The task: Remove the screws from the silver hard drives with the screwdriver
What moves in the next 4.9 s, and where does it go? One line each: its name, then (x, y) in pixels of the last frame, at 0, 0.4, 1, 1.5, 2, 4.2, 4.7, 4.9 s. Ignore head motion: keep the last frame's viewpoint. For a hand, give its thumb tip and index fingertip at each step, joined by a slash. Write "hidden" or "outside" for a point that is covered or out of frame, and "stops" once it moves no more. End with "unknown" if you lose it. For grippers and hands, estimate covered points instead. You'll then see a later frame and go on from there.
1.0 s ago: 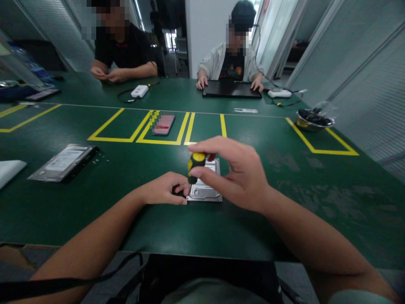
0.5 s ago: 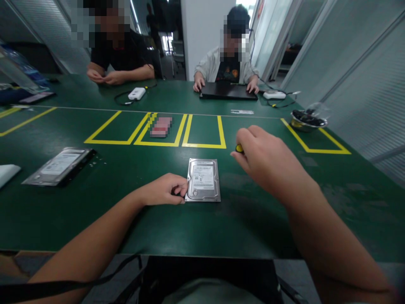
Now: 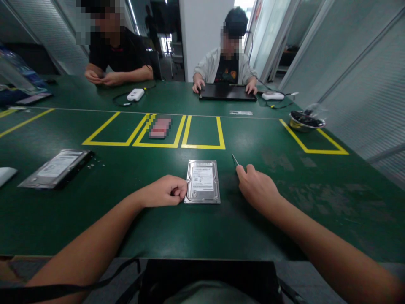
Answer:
black and yellow screwdriver: (240, 170) (245, 167) (246, 162) (244, 166) (252, 165) stops
left hand: (177, 199)/(180, 200) (178, 199)/(180, 201) (178, 199)/(180, 201) (178, 200)/(180, 201) (180, 199)/(180, 199) (117, 167)/(115, 164) (125, 165)/(122, 162) (136, 161)/(135, 162)
right hand: (246, 177)/(242, 175) (246, 171)/(246, 168) (249, 168)/(247, 167) (244, 174)/(242, 176) (250, 173)/(248, 174) (240, 175)/(237, 171) (241, 174)/(237, 169) (244, 175)/(237, 168)

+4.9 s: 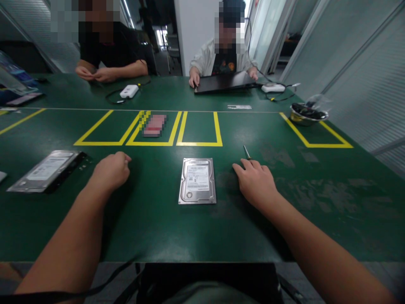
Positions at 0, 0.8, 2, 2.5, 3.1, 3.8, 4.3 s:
left hand: (129, 161)/(128, 162) (178, 175)/(173, 177) (198, 188)/(199, 190) (217, 199)/(214, 200) (217, 203)/(216, 203) (215, 204)/(216, 200) (211, 206)/(214, 197)
right hand: (241, 173)/(234, 166) (241, 173)/(234, 167) (237, 174)/(235, 170) (237, 175)/(236, 171) (236, 176)/(236, 170) (244, 171)/(244, 166) (251, 171)/(253, 166)

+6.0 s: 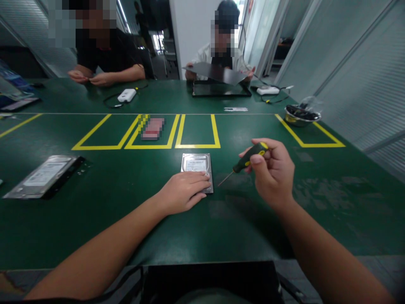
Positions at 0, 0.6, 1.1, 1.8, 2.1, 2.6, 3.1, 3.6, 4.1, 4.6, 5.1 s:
black and yellow screwdriver: (244, 162) (231, 170) (231, 171) (226, 170) (223, 173) (220, 177) (221, 171) (220, 170) stops
left hand: (203, 195)/(212, 186) (205, 196)/(211, 189) (205, 196)/(212, 191) stops
right hand: (252, 153)/(253, 143) (233, 170)/(236, 154) (233, 171)/(235, 154) (230, 174)/(231, 152) (223, 168)/(228, 164) (220, 171)/(221, 173) (220, 163)/(221, 163) (224, 166)/(218, 161) (220, 168)/(212, 165) (224, 164)/(217, 164) (223, 165)/(212, 164)

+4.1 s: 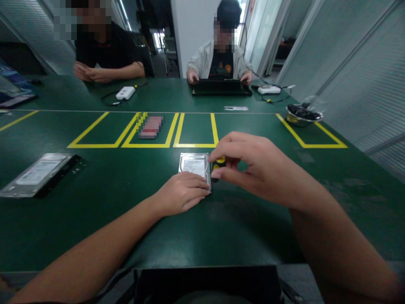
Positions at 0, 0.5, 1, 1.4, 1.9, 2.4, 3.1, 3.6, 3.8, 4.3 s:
right hand: (218, 169)/(209, 165) (222, 164)/(215, 164) (221, 165)/(209, 164) (222, 164)/(207, 163) (220, 170)/(208, 174) (216, 168)/(205, 167) (211, 166)/(209, 159) (208, 168)/(218, 162) (212, 167)/(218, 165) (201, 169)/(224, 165)

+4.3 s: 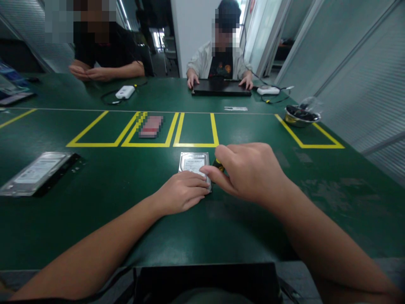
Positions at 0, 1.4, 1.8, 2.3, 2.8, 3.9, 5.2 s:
black and yellow screwdriver: (218, 167) (222, 167) (241, 157) (230, 162) (226, 161) stops
silver hard drive with white label: (194, 172) (194, 172) (194, 172) (194, 172) (194, 172) (194, 174) (199, 195)
left hand: (204, 196)/(213, 193) (203, 198)/(212, 193) (202, 200)/(211, 194) (202, 198)/(211, 194) (203, 198)/(212, 192) (179, 168)/(183, 146) (170, 184)/(187, 158)
right hand: (202, 168)/(224, 164) (218, 169)/(218, 164) (238, 162)/(246, 160) (228, 166)/(235, 166) (223, 169)/(228, 159) (208, 187)/(212, 164) (202, 218)/(197, 175)

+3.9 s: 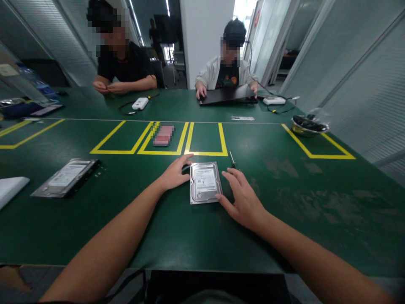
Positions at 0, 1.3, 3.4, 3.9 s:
silver hard drive with white label: (206, 182) (210, 202) hidden hidden
left hand: (190, 176)/(194, 155) (183, 191)/(199, 167) (256, 248)/(248, 240) (291, 276)/(276, 275)
right hand: (219, 195)/(222, 173) (213, 225)/(208, 183) unknown

